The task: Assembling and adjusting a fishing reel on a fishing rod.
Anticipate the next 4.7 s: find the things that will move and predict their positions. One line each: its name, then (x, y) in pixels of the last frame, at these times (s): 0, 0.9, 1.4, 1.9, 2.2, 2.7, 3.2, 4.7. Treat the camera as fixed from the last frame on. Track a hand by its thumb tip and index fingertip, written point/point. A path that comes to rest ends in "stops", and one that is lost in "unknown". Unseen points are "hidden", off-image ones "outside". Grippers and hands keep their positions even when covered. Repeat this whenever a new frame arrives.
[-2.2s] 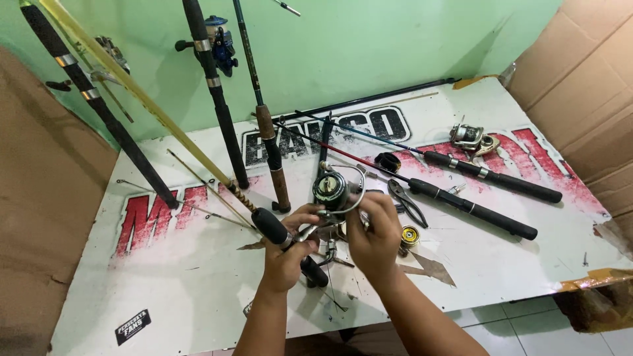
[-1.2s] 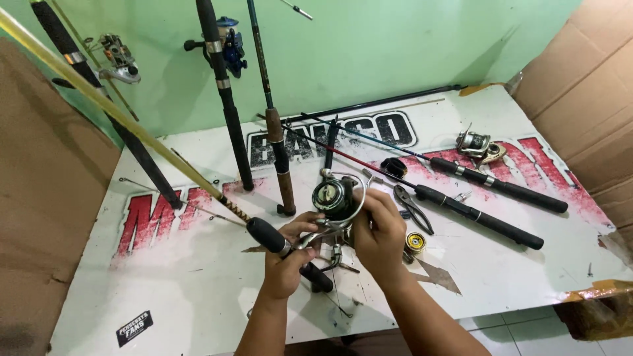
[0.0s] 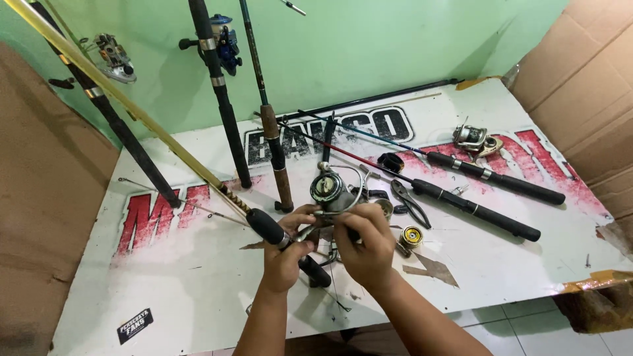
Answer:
yellow fishing rod with black grip: (265, 225) (263, 241) (267, 240) (262, 247) (265, 243) (263, 249) stops
small dark grey cloth: (348, 229) (358, 211) (361, 214) (359, 215) (360, 211) (360, 217) (358, 221) (343, 207)
left hand: (314, 243)/(314, 222) (314, 252)/(311, 231) (321, 242)/(315, 227) (316, 249)/(308, 227) (318, 245)/(302, 206) (314, 256)/(316, 215) (317, 254)/(322, 219) (319, 259)/(325, 217)
right hand: (339, 213)/(339, 218) (348, 210)/(349, 201) (351, 205)/(348, 201) (349, 204)/(349, 198) (349, 200)/(348, 196) (350, 206)/(350, 200) (348, 211)/(351, 207) (340, 219)/(339, 222)

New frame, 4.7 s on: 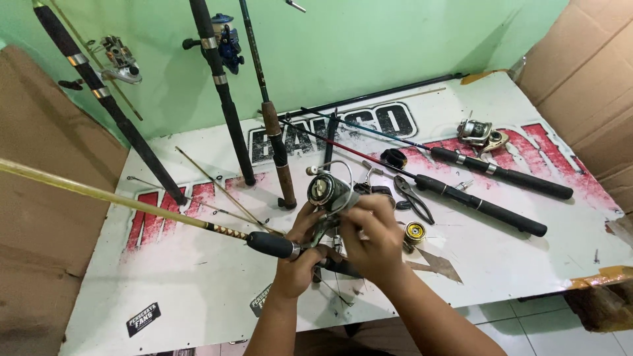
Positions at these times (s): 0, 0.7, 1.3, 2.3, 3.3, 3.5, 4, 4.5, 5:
small dark grey cloth: (345, 201) (354, 212) (343, 220) (345, 238) (330, 248) (328, 244) (323, 235) (317, 226) (319, 225)
left hand: (322, 253)/(328, 212) (325, 253)/(325, 215) (318, 252)/(315, 213) (316, 252)/(315, 211) (319, 253)/(311, 210) (317, 253)/(308, 211) (313, 250)/(313, 206) stops
right hand: (342, 213)/(341, 216) (351, 194)/(338, 183) (345, 211)/(346, 212) (352, 218)/(349, 216) (325, 237)/(320, 236) (320, 240)/(313, 241) (321, 251)/(311, 241) (318, 239)/(313, 239) (327, 238)/(316, 227)

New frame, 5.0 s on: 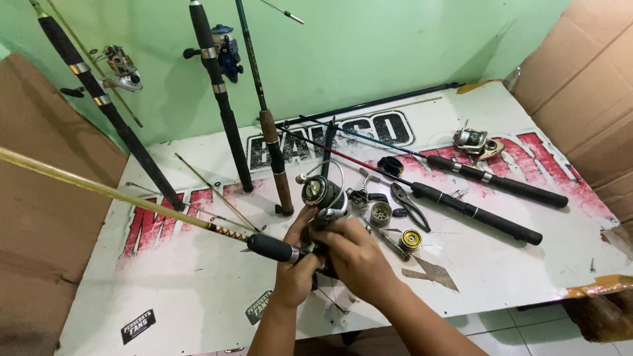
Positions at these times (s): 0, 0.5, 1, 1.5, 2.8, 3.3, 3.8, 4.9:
yellow fishing rod with black grip: (270, 247) (270, 249) (270, 249) (270, 249) (266, 255) (270, 254) (267, 261) (266, 255)
small dark grey cloth: (318, 231) (318, 237) (316, 235) hidden (352, 213) (350, 215) (349, 218) (344, 223)
left hand: (316, 259)/(317, 211) (314, 259)/(317, 211) (316, 258)/(315, 211) (318, 255)/(317, 211) (320, 263)/(312, 215) (329, 247)/(332, 212) (321, 269)/(321, 222) (323, 264)/(338, 222)
right hand: (327, 245)/(316, 234) (326, 243)/(317, 237) (319, 248)/(312, 245) (322, 257)/(311, 249) (346, 210)/(343, 209) (345, 205)/(342, 196) (345, 209)/(341, 199) (341, 211)/(341, 210)

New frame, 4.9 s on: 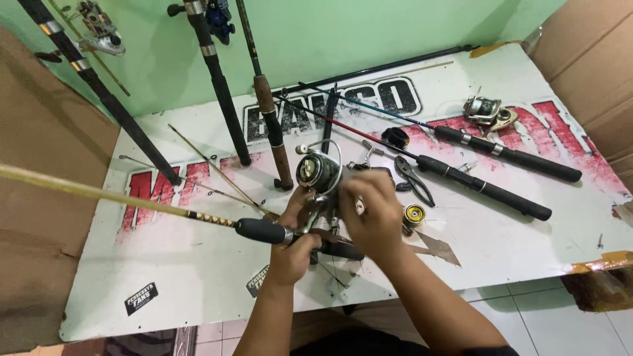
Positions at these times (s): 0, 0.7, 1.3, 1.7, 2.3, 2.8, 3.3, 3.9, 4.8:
yellow fishing rod with black grip: (260, 231) (258, 229) (259, 239) (259, 239) (256, 246) (251, 240) (261, 238) stops
silver and black spinning reel: (318, 175) (313, 173) (311, 177) (314, 178) (318, 190) (310, 182) stops
small dark grey cloth: (340, 198) (331, 204) (318, 219) (320, 221) (350, 206) (334, 205) (346, 192) (339, 202) (334, 209)
left hand: (320, 240)/(334, 196) (310, 241)/(313, 189) (323, 241)/(313, 198) (319, 239)/(326, 203) (316, 247)/(312, 208) (312, 244)/(306, 208) (315, 240)/(285, 201) (316, 239)/(293, 192) (319, 241)/(299, 198)
right hand: (338, 185)/(338, 184) (340, 183)/(339, 174) (328, 202)/(323, 201) (328, 209)/(321, 207) (325, 166)/(319, 165) (312, 215)/(332, 185) (331, 186)/(335, 169) (340, 187)/(335, 172) (338, 184)/(331, 183)

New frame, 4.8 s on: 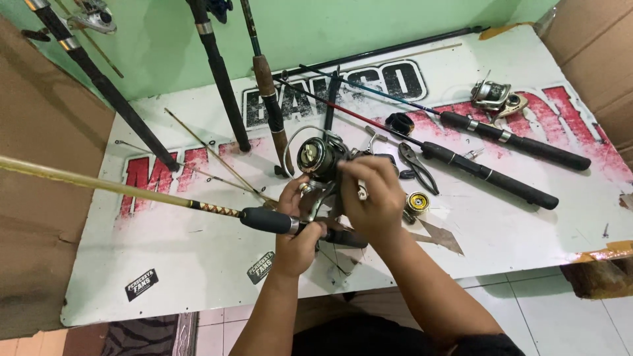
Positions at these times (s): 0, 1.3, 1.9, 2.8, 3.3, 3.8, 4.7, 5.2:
small dark grey cloth: (342, 193) (342, 194) (344, 194) (348, 194) (388, 175) (371, 195) (360, 200) (358, 190)
right hand: (348, 167)/(340, 165) (342, 179)/(341, 178) (326, 193)/(322, 191) (355, 169)/(353, 163) (397, 154)/(399, 134) (342, 185)/(344, 178) (357, 152)/(353, 147) (364, 160)/(358, 146)

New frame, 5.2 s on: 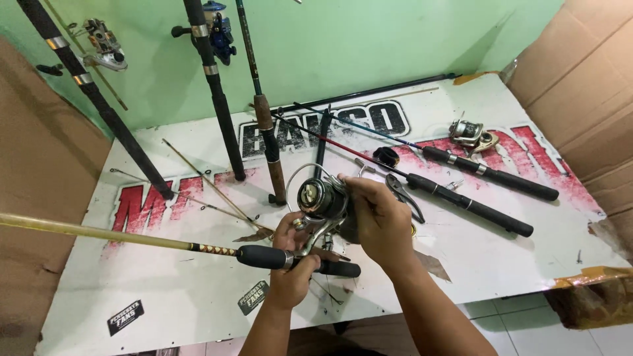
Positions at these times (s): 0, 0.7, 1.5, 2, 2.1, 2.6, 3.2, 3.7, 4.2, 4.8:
small dark grey cloth: (349, 221) (354, 226) (351, 225) (342, 220) (343, 223) (342, 224) (346, 225) (349, 234) stops
left hand: (312, 263)/(303, 213) (317, 259)/(304, 213) (315, 249)/(304, 213) (314, 248)/(295, 214) (313, 249)/(295, 216) (320, 250)/(305, 221) (319, 255)/(306, 222) (321, 261)/(308, 225) (323, 256)/(310, 223) (323, 258)/(313, 223)
right hand: (355, 194)/(350, 181) (356, 195)/(350, 187) (350, 191)/(345, 190) (342, 192)/(336, 190) (343, 193)/(338, 191) (345, 194)/(338, 194) (348, 202)/(345, 194) (349, 205)/(348, 197) (349, 219)/(346, 211) (345, 223)/(343, 222)

